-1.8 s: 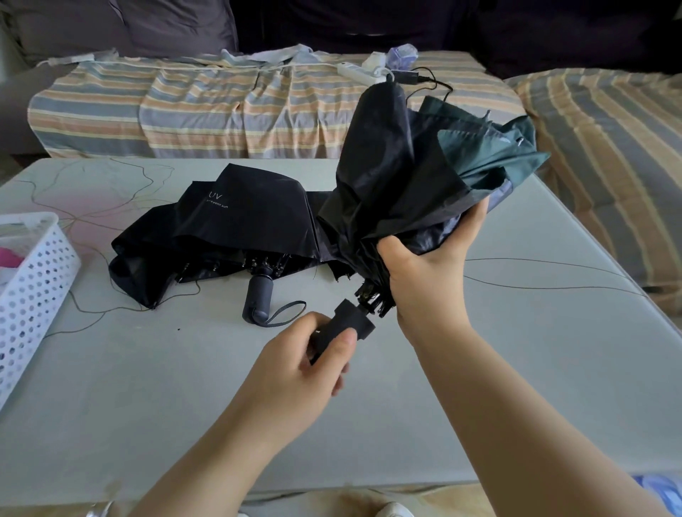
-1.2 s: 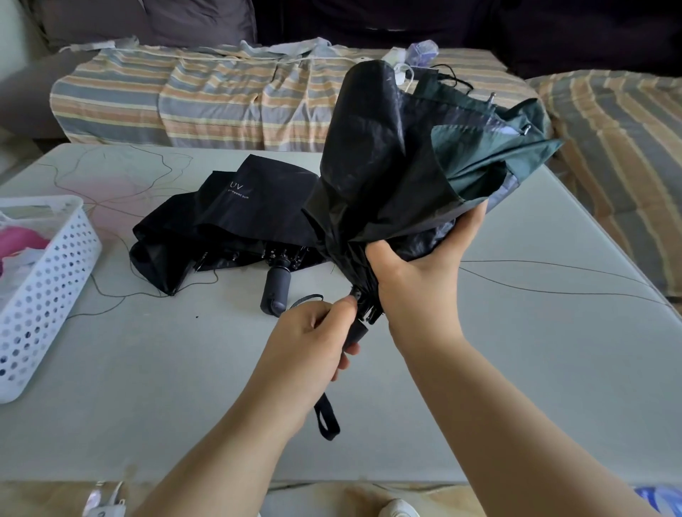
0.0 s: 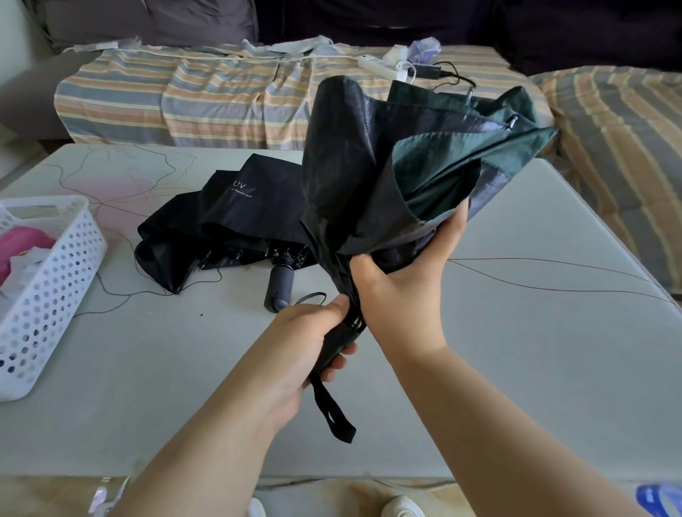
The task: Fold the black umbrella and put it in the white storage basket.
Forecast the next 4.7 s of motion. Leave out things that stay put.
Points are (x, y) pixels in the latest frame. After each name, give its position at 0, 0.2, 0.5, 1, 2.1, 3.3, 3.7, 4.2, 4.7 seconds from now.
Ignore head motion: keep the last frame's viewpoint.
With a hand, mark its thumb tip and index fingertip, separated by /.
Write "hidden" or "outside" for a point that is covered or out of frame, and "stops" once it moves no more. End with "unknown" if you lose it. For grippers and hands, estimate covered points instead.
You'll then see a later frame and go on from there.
black folding umbrella with green lining: (386, 205) (386, 204) (390, 193) (389, 192) (400, 180) (397, 214) (393, 213) (399, 220) (392, 208)
left hand: (347, 297)/(360, 327) (345, 291)/(358, 326) (338, 308)/(355, 325) (336, 316)/(346, 332) (384, 313)/(365, 309) (390, 323)/(356, 313) (373, 313)/(343, 307) (381, 332)/(354, 321) (376, 323)/(352, 312)
right hand: (361, 251)/(452, 173) (360, 246)/(447, 171) (362, 235)/(454, 163) (360, 240)/(463, 170) (379, 224)/(420, 189) (393, 242)/(390, 210) (391, 250)/(388, 211) (369, 260)/(371, 236) (387, 257)/(377, 222)

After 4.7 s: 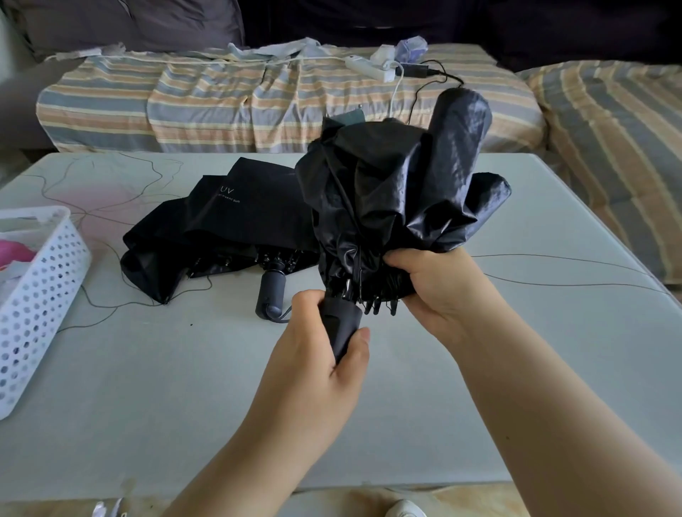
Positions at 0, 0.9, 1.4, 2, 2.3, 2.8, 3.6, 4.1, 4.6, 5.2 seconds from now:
black folding umbrella with green lining: (382, 208) (372, 221) (372, 222) (367, 216) (359, 210) (370, 221) (375, 212) (381, 198) (324, 245) (273, 265)
left hand: (368, 328)/(343, 317) (359, 330)/(333, 315) (351, 335)/(329, 312) (357, 335)/(338, 278) (354, 333)/(332, 276) (349, 361)/(336, 300) (357, 331)/(324, 336) (378, 341)/(346, 340) (334, 261)/(359, 245) (249, 254)/(241, 235)
right hand: (378, 259)/(367, 223) (357, 291)/(341, 255) (352, 294)/(339, 255) (342, 278)/(339, 243) (333, 272)/(341, 237) (328, 277)/(327, 261) (319, 270)/(323, 259) (333, 275)/(335, 269) (285, 309)/(282, 269) (274, 334)/(259, 288)

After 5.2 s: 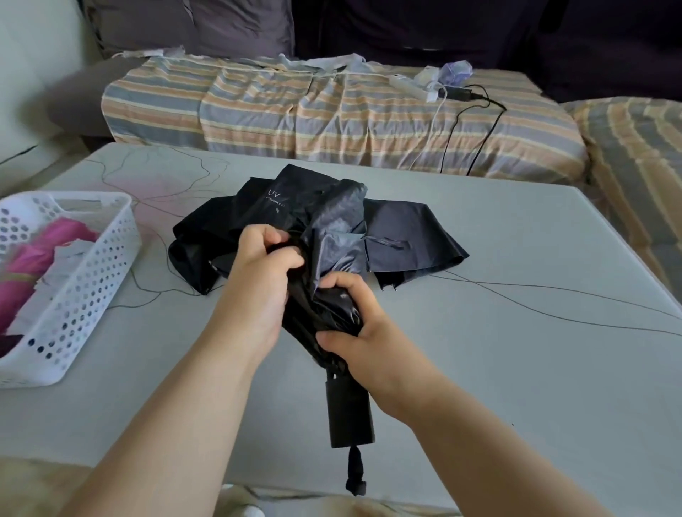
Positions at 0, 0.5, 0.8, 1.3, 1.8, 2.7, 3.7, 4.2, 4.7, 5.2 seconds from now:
black folding umbrella with green lining: (323, 272) (403, 232) (425, 213) (446, 217) (457, 217) (444, 198) (468, 227) (486, 241) (466, 231) (492, 241)
left hand: (300, 259)/(296, 240) (380, 307)/(382, 329) (406, 325)/(401, 354) (420, 331)/(392, 340) (414, 333)/(386, 330) (403, 330)/(398, 278) (374, 360)/(369, 312) (429, 346)/(400, 309) (407, 343)/(414, 314) (402, 342)/(380, 329)
right hand: (315, 338)/(310, 293) (387, 269)/(408, 257) (392, 263)/(421, 238) (401, 268)/(451, 251) (417, 256)/(442, 245) (411, 251)/(431, 236) (407, 260)/(415, 256) (419, 272)/(422, 269) (399, 268)/(397, 264) (409, 261)/(426, 263)

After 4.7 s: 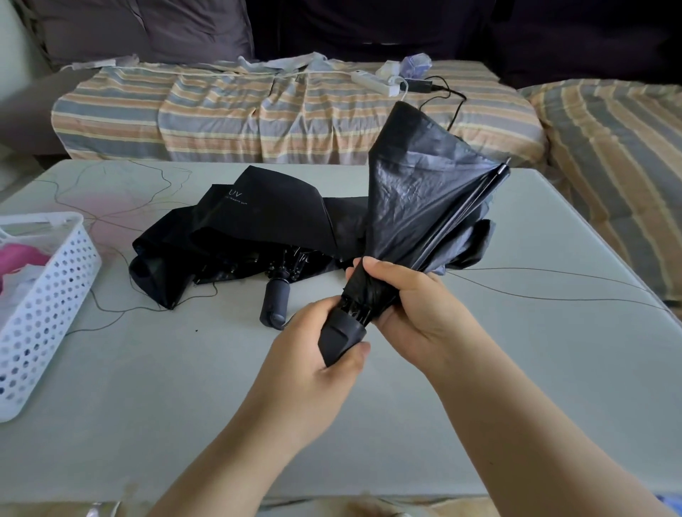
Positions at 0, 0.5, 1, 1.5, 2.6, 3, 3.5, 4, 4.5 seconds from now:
black folding umbrella with green lining: (416, 222) (440, 229) (445, 221) (461, 227) (443, 216) (439, 214) (439, 217) (440, 217) (447, 217)
left hand: (367, 337)/(371, 308) (363, 336)/(342, 327) (364, 336)/(335, 326) (328, 336)/(319, 303) (386, 333)/(372, 272) (377, 343)/(365, 280) (374, 341)/(361, 307) (366, 346)/(349, 302) (354, 366)/(345, 342)
right hand: (356, 263)/(355, 260) (365, 256)/(380, 256) (357, 256)/(374, 254) (363, 249)/(377, 235) (372, 243)/(369, 256) (368, 250)/(363, 257) (364, 257)/(355, 273) (355, 263)/(358, 282) (348, 274)/(374, 293)

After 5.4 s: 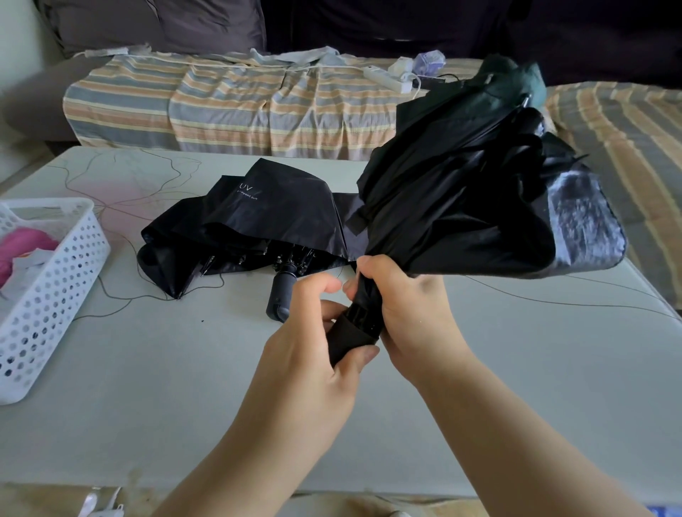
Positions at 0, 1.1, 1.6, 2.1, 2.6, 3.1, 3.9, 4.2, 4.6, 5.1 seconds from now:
black folding umbrella with green lining: (453, 208) (463, 218) (434, 224) (333, 241) (336, 228) (360, 243) (325, 259) (325, 252) (330, 209) (297, 172)
left hand: (371, 351)/(357, 305) (376, 350)/(336, 338) (368, 335)/(349, 337) (322, 285)/(341, 321) (319, 285)/(354, 321) (377, 311)/(403, 356) (309, 292)/(316, 271) (306, 287)/(315, 259) (318, 279)/(328, 237) (271, 232)/(278, 190)
right hand: (356, 261)/(369, 272) (361, 264)/(369, 292) (340, 270)/(336, 286) (398, 261)/(418, 275) (430, 237)/(432, 264) (369, 247)/(377, 249) (385, 282)/(384, 267) (361, 262)/(379, 243) (445, 191)/(469, 197) (419, 210)/(445, 216)

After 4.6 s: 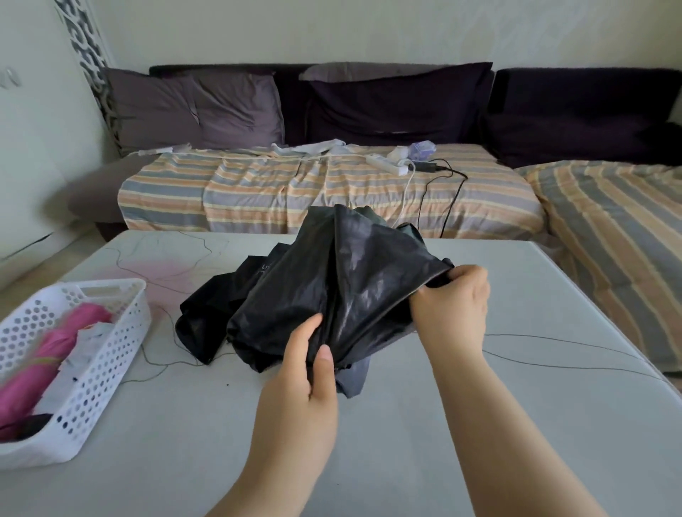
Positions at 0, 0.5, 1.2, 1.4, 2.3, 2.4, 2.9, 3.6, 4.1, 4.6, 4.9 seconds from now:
black folding umbrella with green lining: (336, 293) (312, 270) (370, 294) (359, 297) (345, 307) (326, 310) (324, 300) (312, 299) (321, 305) (310, 305) (360, 348)
left hand: (327, 348)/(334, 316) (293, 313)/(299, 285) (365, 363)/(375, 331) (340, 358)/(347, 328) (325, 357)/(329, 332) (301, 350)/(307, 331) (300, 347)/(299, 316) (292, 340)/(282, 313) (291, 340)/(276, 321) (291, 351)/(263, 313) (339, 405)/(319, 343)
right hand: (423, 276)/(442, 280) (402, 293)/(422, 298) (419, 303)/(420, 300) (438, 308)/(436, 322) (424, 311)/(430, 331) (415, 310)/(429, 332) (394, 331)/(395, 319) (388, 336)/(380, 337) (391, 341)/(383, 305) (409, 307)/(416, 299) (406, 286)/(423, 277)

